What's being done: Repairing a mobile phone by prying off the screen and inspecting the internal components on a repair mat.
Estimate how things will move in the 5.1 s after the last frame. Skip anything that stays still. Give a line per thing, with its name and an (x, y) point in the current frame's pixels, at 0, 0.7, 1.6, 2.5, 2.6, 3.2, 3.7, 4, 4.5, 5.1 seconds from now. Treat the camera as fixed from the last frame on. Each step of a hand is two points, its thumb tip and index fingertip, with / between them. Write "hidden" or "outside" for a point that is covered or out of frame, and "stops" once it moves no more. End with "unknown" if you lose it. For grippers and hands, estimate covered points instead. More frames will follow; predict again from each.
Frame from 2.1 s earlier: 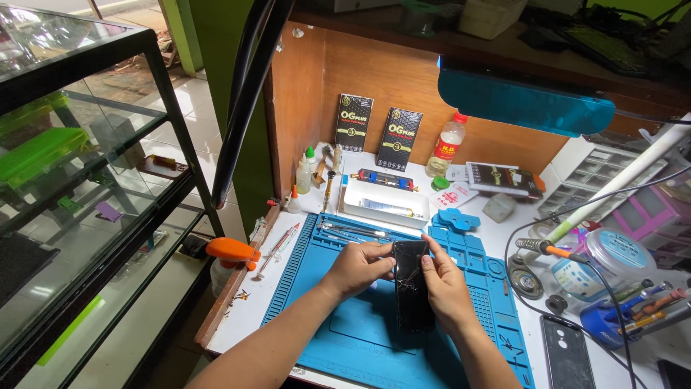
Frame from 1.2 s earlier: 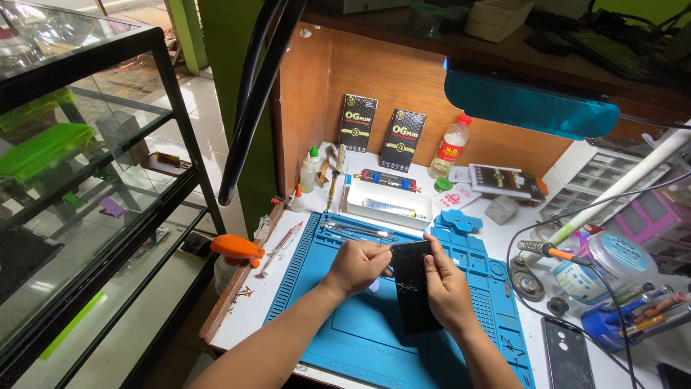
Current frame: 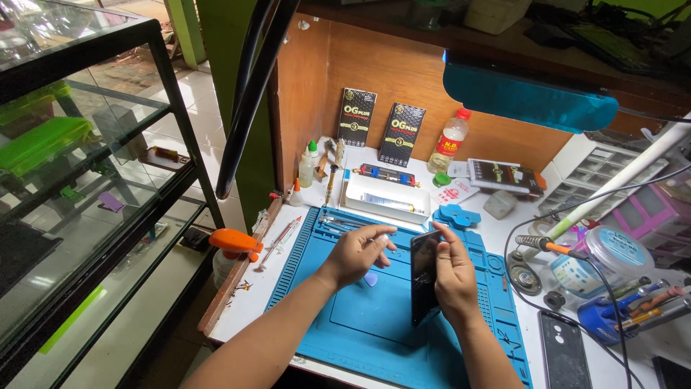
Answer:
black smartphone with cracked screen: (424, 279) (455, 265) (399, 268) (401, 277) (401, 280) (400, 280) (406, 288) (409, 287) (406, 287) (411, 280)
small blue-purple plastic pry pick: (370, 279) (371, 272) hidden hidden hidden hidden (416, 266) (416, 268) hidden hidden
left hand: (386, 240)/(397, 230) (374, 288)/(373, 272) (388, 246)/(399, 232) (393, 252)/(399, 227) (392, 253)/(400, 229) (391, 268)/(406, 234) (412, 280)/(417, 247) (417, 283)/(419, 260) (418, 266)/(412, 263) (421, 271)/(415, 223)
right hand: (440, 244)/(431, 224) (465, 237)/(457, 235) (404, 288)/(388, 258) (399, 280)/(398, 239) (398, 283)/(397, 241) (396, 296)/(403, 242) (413, 291)/(412, 253) (417, 282)/(418, 250) (417, 277)/(411, 239) (423, 278)/(430, 251)

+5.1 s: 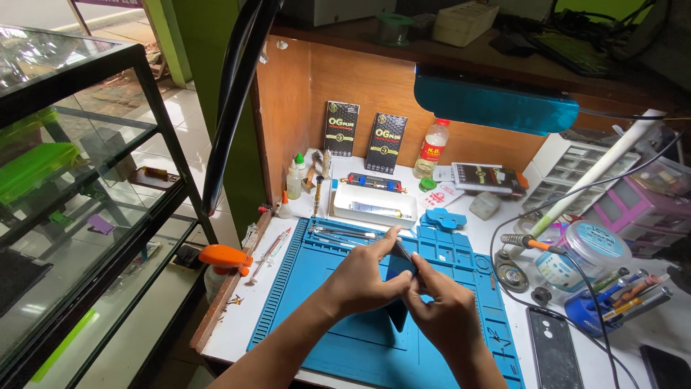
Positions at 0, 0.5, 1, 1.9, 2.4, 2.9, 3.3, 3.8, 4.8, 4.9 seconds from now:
black smartphone with cracked screen: (398, 284) (408, 260) (394, 263) (390, 274) (397, 247) (388, 256) (386, 256) (384, 256) (384, 265) (383, 265)
left hand: (406, 274)/(399, 228) (387, 289)/(401, 238) (368, 285)/(390, 242) (376, 263)/(402, 251) (354, 242)/(349, 201) (397, 235)/(381, 218) (398, 239)/(383, 216) (398, 242)/(382, 217) (407, 261)/(398, 220) (406, 260)/(396, 222)
right hand: (410, 281)/(415, 255) (433, 277)/(433, 246) (419, 288)/(413, 263) (406, 299)/(397, 258) (417, 285)/(422, 245) (399, 308)/(400, 262) (399, 309)/(391, 266) (400, 305)/(389, 271) (387, 315)/(374, 289) (387, 314)/(374, 286)

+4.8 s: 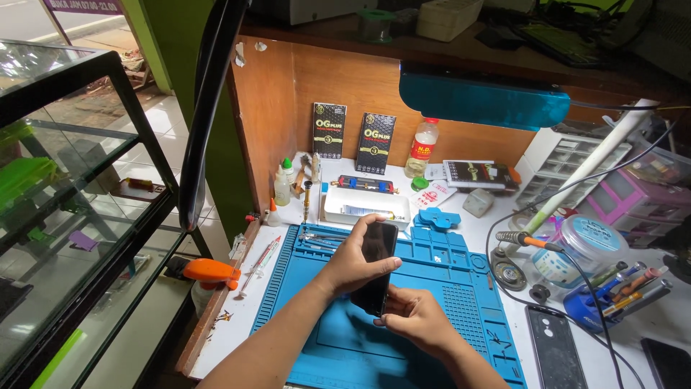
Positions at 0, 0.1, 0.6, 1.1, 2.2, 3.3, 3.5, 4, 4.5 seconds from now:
black smartphone with cracked screen: (375, 269) (374, 270) (375, 275) (378, 276) (377, 281) (379, 285) (379, 288) (380, 296) (356, 244)
left hand: (398, 265)/(387, 222) (397, 264)/(386, 224) (398, 266)/(391, 228) (400, 266)/(394, 230) (402, 277)/(394, 234) (405, 284)/(403, 235) (405, 288)/(404, 236) (403, 291)/(410, 243) (362, 220)/(349, 205)
right hand: (380, 321)/(365, 295) (380, 320)/(365, 291) (380, 312)/(368, 300) (384, 302)/(372, 291) (386, 307)/(376, 300) (391, 312)/(378, 306) (393, 311)/(381, 311) (405, 294)/(396, 293) (387, 290)/(379, 276)

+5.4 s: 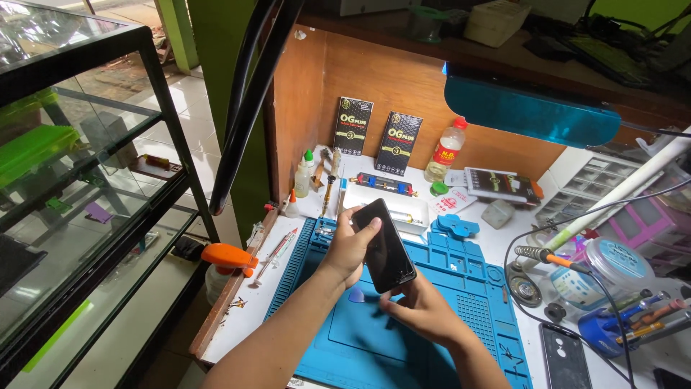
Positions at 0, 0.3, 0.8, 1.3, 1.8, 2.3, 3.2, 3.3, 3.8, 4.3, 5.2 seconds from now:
black smartphone with cracked screen: (383, 246) (408, 262) (431, 253) (432, 252) (422, 264) (419, 269) (415, 267) (415, 268) (422, 270) (424, 287) (434, 274)
left hand: (378, 220)/(363, 207) (399, 239)/(390, 210) (416, 277)/(428, 241) (413, 278)/(432, 250) (401, 252)/(414, 237) (388, 238)/(397, 237) (385, 239)/(397, 224) (383, 237)/(395, 226) (386, 243)/(398, 232) (399, 258)/(411, 250) (414, 277)/(421, 279)
right hand: (381, 302)/(382, 272) (415, 267)/(404, 249) (440, 255)/(429, 239) (443, 255)/(435, 235) (436, 261)/(426, 237) (437, 264)/(427, 239) (432, 264)/(426, 238) (432, 265)/(428, 239) (440, 265)/(434, 241) (395, 304)/(432, 236) (420, 298)/(437, 250)

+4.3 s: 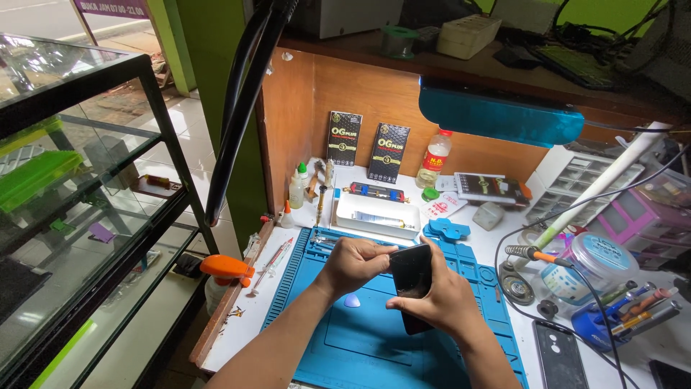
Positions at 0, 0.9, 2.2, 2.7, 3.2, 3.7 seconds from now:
black smartphone with cracked screen: (415, 287) (423, 274) (417, 284) (410, 295) (406, 298) (405, 298)
left hand: (388, 260)/(400, 251) (402, 277)/(409, 279) (394, 283)/(404, 274) (392, 295)/(410, 269) (392, 284)/(405, 273) (395, 284)/(403, 274)
right hand: (388, 306)/(422, 238) (413, 299)/(427, 252) (421, 308)/(416, 258) (418, 326)/(405, 278) stops

